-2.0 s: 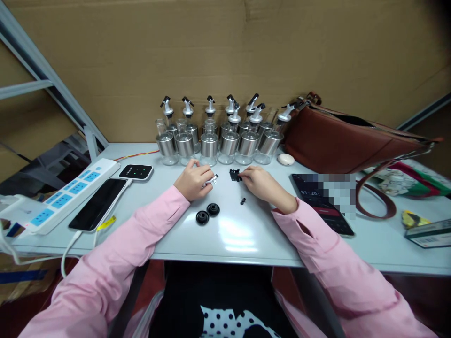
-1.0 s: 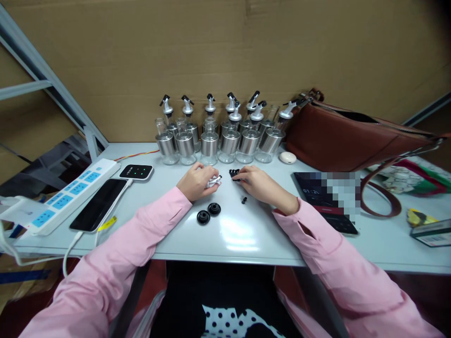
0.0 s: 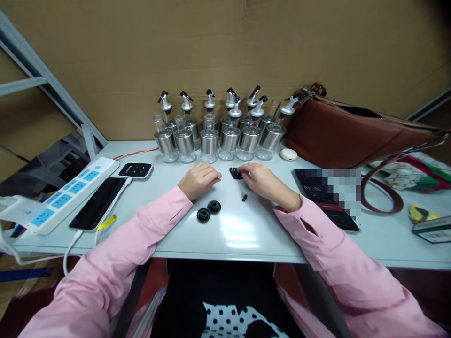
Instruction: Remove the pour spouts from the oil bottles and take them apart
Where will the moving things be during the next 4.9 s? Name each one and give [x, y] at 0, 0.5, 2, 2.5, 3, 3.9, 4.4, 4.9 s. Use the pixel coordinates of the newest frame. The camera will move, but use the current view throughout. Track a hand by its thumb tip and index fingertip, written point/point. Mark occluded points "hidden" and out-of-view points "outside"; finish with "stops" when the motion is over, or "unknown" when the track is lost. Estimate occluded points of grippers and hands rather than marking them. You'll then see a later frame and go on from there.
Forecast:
silver spout body: [213, 181] [212, 182] [207, 173] stops
left hand: [221, 179]/[220, 179] [207, 185]/[218, 174] [208, 176]/[212, 169] [209, 174]/[211, 165] [213, 177]/[214, 166] stops
right hand: [244, 173]/[236, 170] [242, 172]/[236, 169] [242, 177]/[233, 175] stops

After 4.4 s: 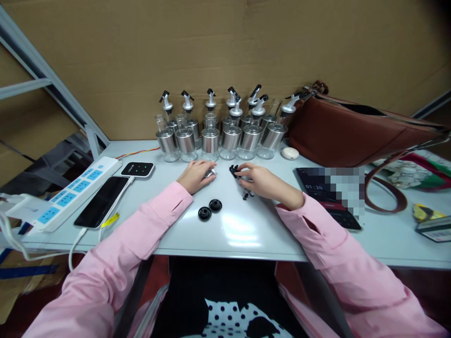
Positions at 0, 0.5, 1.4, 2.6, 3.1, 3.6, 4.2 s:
silver spout body: [210, 173] [210, 173] [211, 173] [218, 174] [220, 175] [222, 177] [222, 182]
small black spout cap: hidden hidden hidden [223, 172] [228, 173] [233, 174] hidden
left hand: [215, 177]/[216, 167] [214, 177]/[216, 167] [214, 176]/[216, 167] [225, 174]/[221, 172] [229, 182]/[225, 177] [226, 182]/[225, 174] [224, 183]/[224, 175]
right hand: [240, 180]/[233, 176] [242, 179]/[235, 176] [239, 181]/[231, 174] [230, 172]/[229, 166] [224, 183]/[226, 178] [228, 178]/[225, 175] [230, 177]/[242, 189]

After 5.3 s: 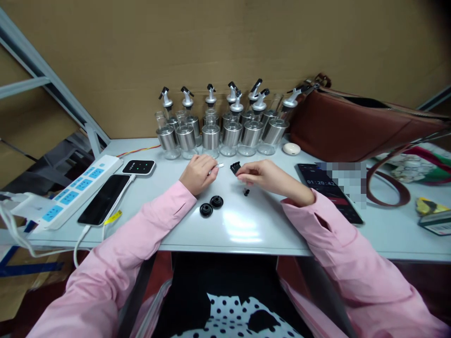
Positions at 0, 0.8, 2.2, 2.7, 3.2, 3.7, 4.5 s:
silver spout body: [217, 167] [216, 169] [199, 162] [216, 170] [232, 167] [225, 176] [217, 169]
round black stopper: hidden hidden hidden hidden [231, 174] [227, 181] [224, 168]
left hand: [217, 168]/[217, 171] [217, 169]/[216, 172] [204, 158]/[204, 163] [222, 175]/[220, 170] [228, 181]/[232, 168] [231, 190]/[230, 171] [226, 176]/[223, 163]
right hand: [237, 177]/[237, 179] [237, 179]/[247, 192] [207, 193]/[204, 188] [225, 170]/[221, 170] [235, 154]/[234, 165] [228, 162]/[227, 171] [225, 171]/[224, 164]

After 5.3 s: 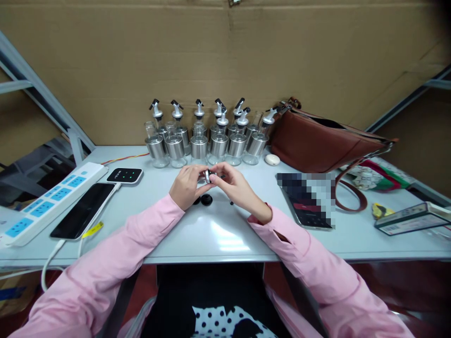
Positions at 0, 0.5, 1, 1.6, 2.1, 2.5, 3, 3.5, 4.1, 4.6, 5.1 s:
silver spout body: [204, 177] [204, 178] [202, 177] [202, 177] [200, 177] [200, 176] [204, 182] [198, 182] [196, 183] [194, 182] [200, 184]
round black stopper: [211, 177] [211, 177] [212, 178] [212, 178] [211, 179] [210, 177] [213, 183] [209, 182] [206, 184] [203, 183] [211, 183]
left hand: [214, 183]/[210, 170] [218, 186]/[216, 169] [214, 187]/[212, 172] [213, 189]/[212, 175] [211, 187]/[210, 175] [214, 186]/[207, 173] [215, 188]/[216, 177] [207, 185]/[206, 181] [206, 191]/[205, 181] [204, 190]/[202, 178] [210, 186]/[210, 182]
right hand: [210, 177]/[211, 171] [210, 175]/[215, 177] [209, 179]/[213, 176] [211, 185]/[219, 183] [210, 186]/[212, 187] [211, 183]/[213, 178] [211, 179]/[217, 181] [210, 185]/[214, 182] [210, 187]/[211, 188] [210, 187]/[207, 190] [211, 183]/[215, 180]

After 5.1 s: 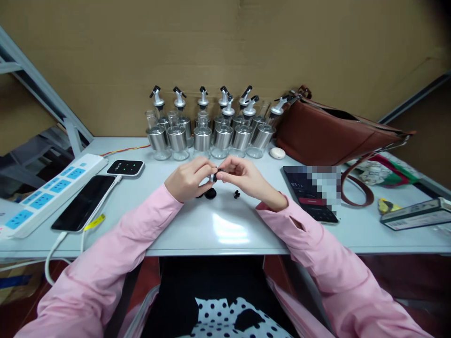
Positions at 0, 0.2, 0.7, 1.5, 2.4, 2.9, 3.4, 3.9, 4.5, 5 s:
glass oil bottle with steel sleeve: [223, 139] [223, 139] [223, 139] [223, 139] [223, 139] [223, 139] [220, 138] [226, 147] [244, 162] [234, 167]
silver pour spout with black lever: [228, 108] [228, 108] [228, 108] [228, 108] [228, 108] [228, 108] [227, 107] [241, 88] [248, 102] [249, 104]
silver spout body: [209, 177] [206, 177] [205, 173] [202, 168] [200, 166] [188, 165] stops
round black stopper: [215, 177] [214, 177] [213, 174] [218, 183] [210, 186] [205, 188] stops
left hand: [214, 179]/[215, 175] [212, 179]/[212, 176] [212, 180]/[211, 171] [201, 171]/[199, 155] [201, 172]/[208, 164] [203, 172]/[205, 154] [193, 156]/[191, 144] [245, 125]/[237, 106] [257, 120]/[252, 99] [251, 110]/[249, 120]
right hand: [216, 176]/[220, 173] [216, 178]/[219, 174] [217, 178]/[216, 177] [226, 181]/[211, 180] [200, 203]/[189, 194] [228, 123]/[235, 111] [220, 112]/[225, 108] [238, 60]/[233, 95] [247, 36]/[231, 110] [254, 47]/[238, 105]

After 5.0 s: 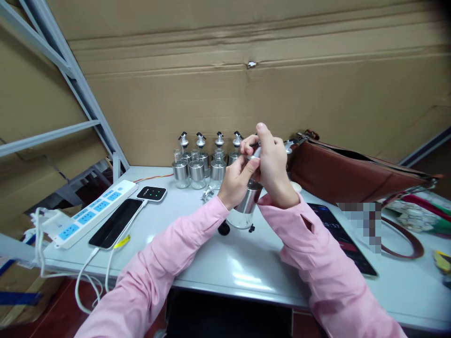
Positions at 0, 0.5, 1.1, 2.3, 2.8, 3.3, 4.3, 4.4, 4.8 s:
glass oil bottle with steel sleeve: [246, 202] [238, 194] [238, 188] [234, 175] stops
silver pour spout with black lever: [256, 155] [255, 153] [264, 158] [242, 158] [238, 165] [250, 156] [223, 205] stops
left hand: [258, 158]/[259, 162] [258, 159]/[253, 161] [251, 152]/[250, 156] [202, 162]/[204, 147] [201, 176]/[207, 161] [213, 171]/[212, 138] [221, 208]/[228, 202] [219, 209]/[226, 205] [223, 214]/[230, 201]
right hand: [258, 119]/[248, 153] [266, 116]/[259, 147] [238, 166]/[246, 167] [241, 161]/[236, 152] [237, 167]/[232, 165] [236, 146]/[237, 166] [227, 216]/[228, 207] [226, 220]/[228, 210] [226, 225]/[231, 215]

